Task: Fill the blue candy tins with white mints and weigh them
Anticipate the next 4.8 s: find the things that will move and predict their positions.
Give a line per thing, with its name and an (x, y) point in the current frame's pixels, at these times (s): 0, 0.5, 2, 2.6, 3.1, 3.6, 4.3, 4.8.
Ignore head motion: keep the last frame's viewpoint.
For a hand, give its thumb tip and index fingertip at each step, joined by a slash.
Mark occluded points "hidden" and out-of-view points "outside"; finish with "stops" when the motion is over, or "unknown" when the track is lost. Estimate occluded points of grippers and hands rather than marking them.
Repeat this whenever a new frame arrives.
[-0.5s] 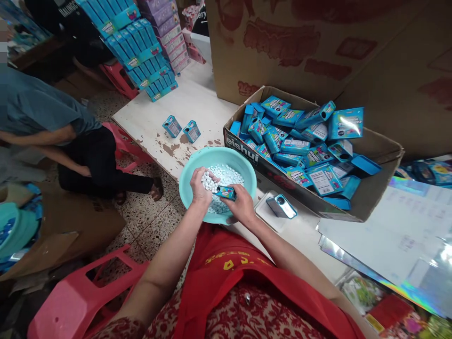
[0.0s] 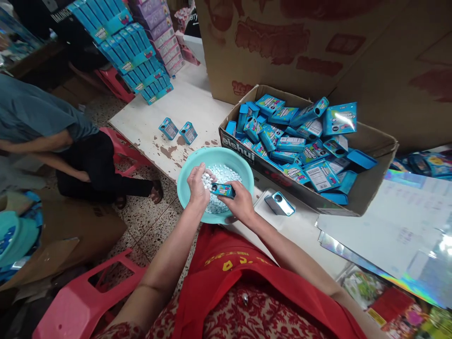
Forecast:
blue candy tin: (222, 190) (223, 188) (319, 197) (312, 244) (310, 241) stops
left hand: (206, 162)/(206, 170) (211, 161)/(209, 167) (218, 186)/(216, 187) (227, 188)/(224, 188) (242, 191)/(239, 190) (276, 195)/(284, 200) (269, 180)/(270, 179) (240, 186)/(238, 188)
right hand: (220, 194)/(223, 186) (221, 192)/(225, 183) (311, 204)/(328, 197) (308, 244)/(319, 246) (314, 244)/(333, 241) (325, 245)/(334, 243) (329, 244)/(336, 242) (326, 242)/(328, 241)

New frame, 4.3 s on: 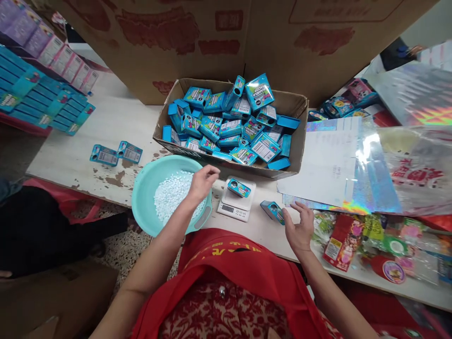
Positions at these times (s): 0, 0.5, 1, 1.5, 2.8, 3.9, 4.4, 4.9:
blue candy tin: (274, 212) (274, 212) (274, 212) (273, 213) (244, 190) stops
blue candy tin: (239, 187) (239, 187) (239, 187) (239, 187) (125, 177) stops
left hand: (218, 177)/(218, 175) (197, 192)/(197, 193) (185, 216)/(186, 217) (229, 188)/(232, 187) (128, 178)/(118, 174) (187, 205)/(185, 204) (223, 191)/(226, 190) (236, 185)/(245, 183)
right hand: (285, 210)/(290, 206) (282, 209)/(285, 206) (284, 209)/(286, 208) (282, 211)/(285, 207) (273, 198)/(274, 194) (266, 203)/(268, 201) (267, 203)/(269, 201) (270, 203)/(271, 201)

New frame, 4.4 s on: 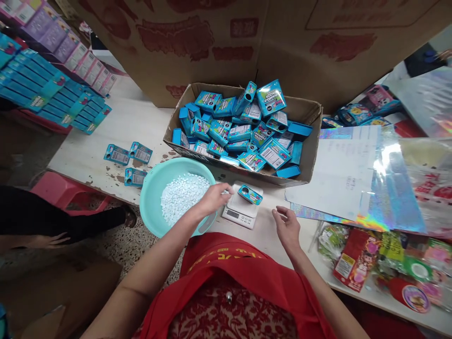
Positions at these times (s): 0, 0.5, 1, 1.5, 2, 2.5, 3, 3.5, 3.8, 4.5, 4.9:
left hand: (230, 195)/(232, 195) (243, 190)/(253, 189) (204, 194)/(205, 195) (212, 194)/(214, 194) (196, 217)/(198, 214) (188, 211)/(189, 212) (244, 192)/(250, 192) (209, 190)/(207, 190) (196, 205)/(197, 207) (244, 190)/(249, 192) (240, 195)/(253, 185)

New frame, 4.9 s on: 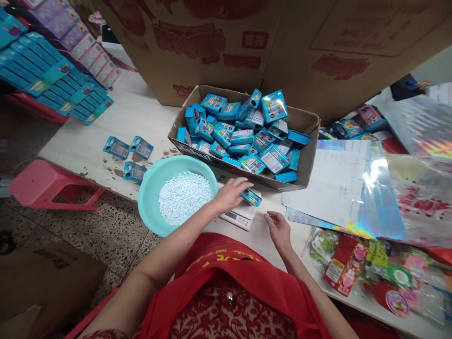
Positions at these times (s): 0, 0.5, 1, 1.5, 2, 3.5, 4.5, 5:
blue candy tin: (251, 197) (161, 175) (117, 176) (120, 163) stops
blue candy tin: (274, 106) (274, 106) (274, 106) (274, 106) (274, 106) (274, 106) (272, 106) (273, 136)
left hand: (241, 196)/(254, 187) (157, 180)/(148, 170) (117, 177)/(112, 176) (130, 166)/(107, 157) (155, 195)/(152, 187) (184, 190)/(181, 184) (195, 191)/(195, 192) (186, 188)/(186, 191)
right hand: (267, 214)/(268, 214) (264, 216)/(267, 216) (252, 214)/(256, 213) (244, 212)/(249, 212) (274, 143)/(282, 135) (209, 185)/(215, 183) (256, 114)/(277, 99) (252, 147)/(274, 125)

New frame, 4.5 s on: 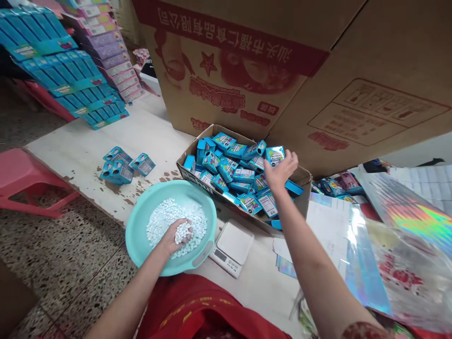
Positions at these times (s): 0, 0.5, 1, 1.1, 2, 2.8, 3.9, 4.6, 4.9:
blue candy tin: (275, 156) (273, 183) (214, 232) (211, 233) (274, 287) (226, 238) (192, 233) (190, 228) (204, 223)
handful of white mints: (183, 233) (178, 229) (176, 230) (175, 233) (177, 233) (173, 228) (171, 227) (171, 225) hidden
left hand: (189, 221)/(189, 222) (181, 216)/(180, 219) (178, 219)/(179, 222) (177, 221)/(178, 224) (177, 221)/(178, 223) (173, 213)/(174, 220) (166, 203)/(171, 212) (171, 206)/(176, 213) (167, 206)/(170, 211)
right hand: (263, 162)/(282, 155) (257, 192)/(278, 176) (219, 221)/(208, 219) (219, 216)/(206, 220) (270, 285)/(272, 279) (216, 250)/(224, 237) (183, 240)/(187, 230) (181, 238)/(186, 226) (194, 231)/(201, 219)

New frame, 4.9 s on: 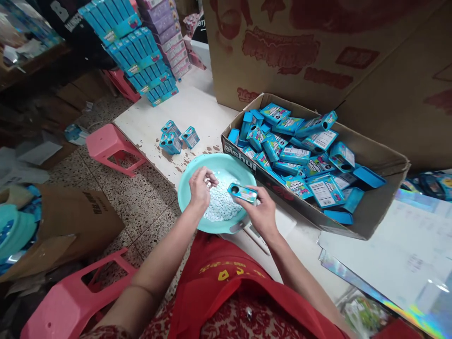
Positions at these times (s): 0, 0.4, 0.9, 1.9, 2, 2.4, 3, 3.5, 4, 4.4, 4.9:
blue candy tin: (243, 194) (238, 190) (237, 191) (222, 202) (225, 200) (228, 201) (224, 201) (268, 221) (280, 222) stops
left hand: (212, 171)/(215, 176) (237, 215)/(234, 211) (217, 209)/(213, 207) (208, 171)/(208, 179) (209, 172)/(210, 178) (216, 174)/(216, 183) (213, 174)/(215, 181) (215, 190)/(211, 190) (234, 212)/(231, 210) (217, 186)/(220, 191) (228, 186)/(226, 192)
right hand: (236, 197)/(243, 188) (234, 191)/(240, 184) (230, 192)/(237, 186) (218, 203)/(222, 197) (219, 204)/(223, 197) (223, 204)/(227, 198) (221, 204)/(225, 197) (258, 221)/(267, 212) (284, 229)/(303, 223) (298, 244)/(305, 239) (281, 228)/(293, 222)

